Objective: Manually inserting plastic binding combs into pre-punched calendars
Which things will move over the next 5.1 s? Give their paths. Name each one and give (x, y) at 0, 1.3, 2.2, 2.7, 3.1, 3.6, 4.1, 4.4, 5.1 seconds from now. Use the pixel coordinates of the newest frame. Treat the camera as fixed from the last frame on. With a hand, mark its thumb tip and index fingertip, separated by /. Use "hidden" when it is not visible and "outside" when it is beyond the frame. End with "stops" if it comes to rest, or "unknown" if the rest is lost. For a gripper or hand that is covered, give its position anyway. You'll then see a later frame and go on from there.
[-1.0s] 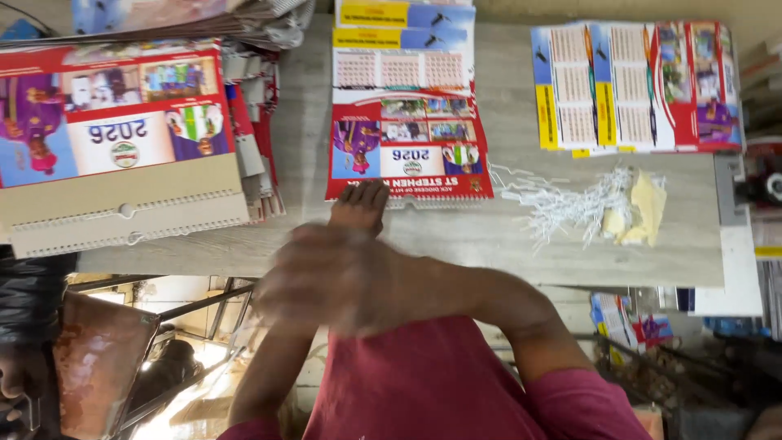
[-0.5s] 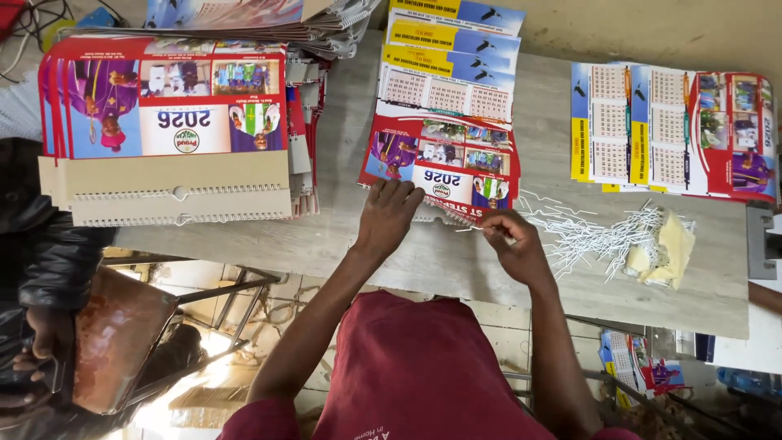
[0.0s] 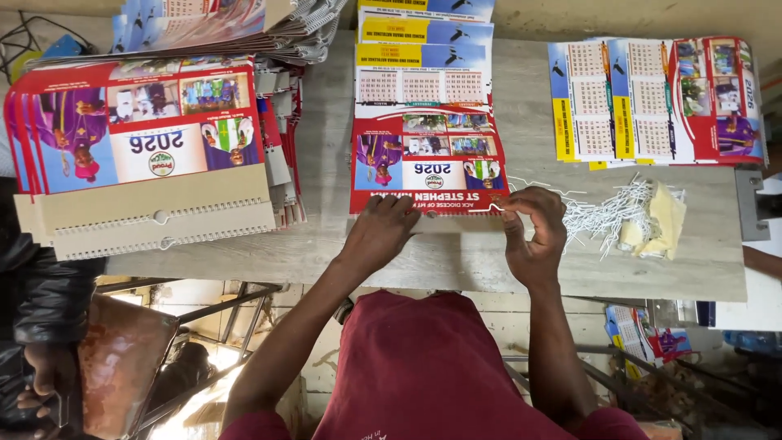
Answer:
red 2026 spiral-bound calendar: (426, 144) (425, 139) (425, 139) (425, 133) (427, 134) (423, 134) (431, 130) (457, 144) outside
white wire hanger hook: (491, 208) (442, 214) (425, 213) (415, 205) (437, 204) (442, 201) (444, 205) hidden hidden
left hand: (411, 231)/(415, 217) (408, 214)/(407, 210) (390, 203)/(393, 204) (394, 198)/(399, 201) (435, 208)/(430, 205) (442, 199)/(433, 201) (439, 202)/(438, 197) (475, 240)/(475, 225) (294, 34)/outside
right hand: (505, 208)/(502, 208) (461, 214)/(458, 215) (445, 214)/(439, 216) (428, 210)/(432, 205) (440, 201)/(442, 201) (438, 202)/(438, 181) (456, 201)/(456, 188) (492, 217)/(498, 225) outside

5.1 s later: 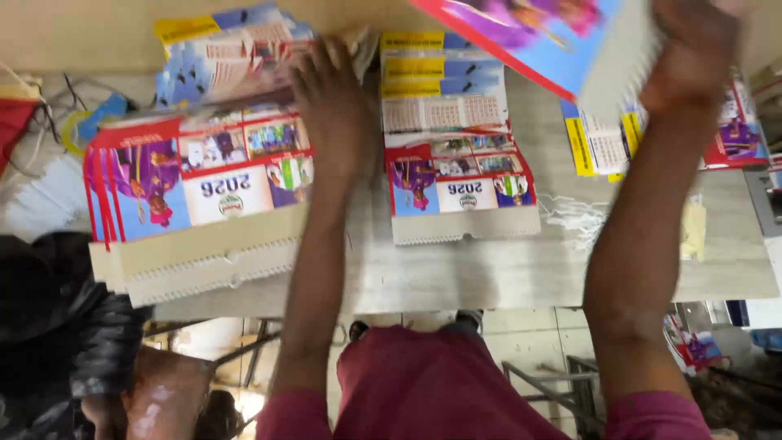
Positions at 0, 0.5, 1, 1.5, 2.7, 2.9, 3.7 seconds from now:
red 2026 spiral-bound calendar: (556, 37) (255, 70) (265, 73) stops
white wire hanger hook: hidden hidden hidden (585, 152) (469, 227) stops
left hand: (355, 90)/(340, 51) (463, 272)/(461, 244) (467, 255)/(476, 230) (453, 227)/(454, 222) (434, 220)/(441, 219) stops
right hand: (705, 16)/outside (362, 29)/(361, 38) (563, 200)/(555, 189) (591, 173)/(595, 166) (481, 228)/(480, 230) stops

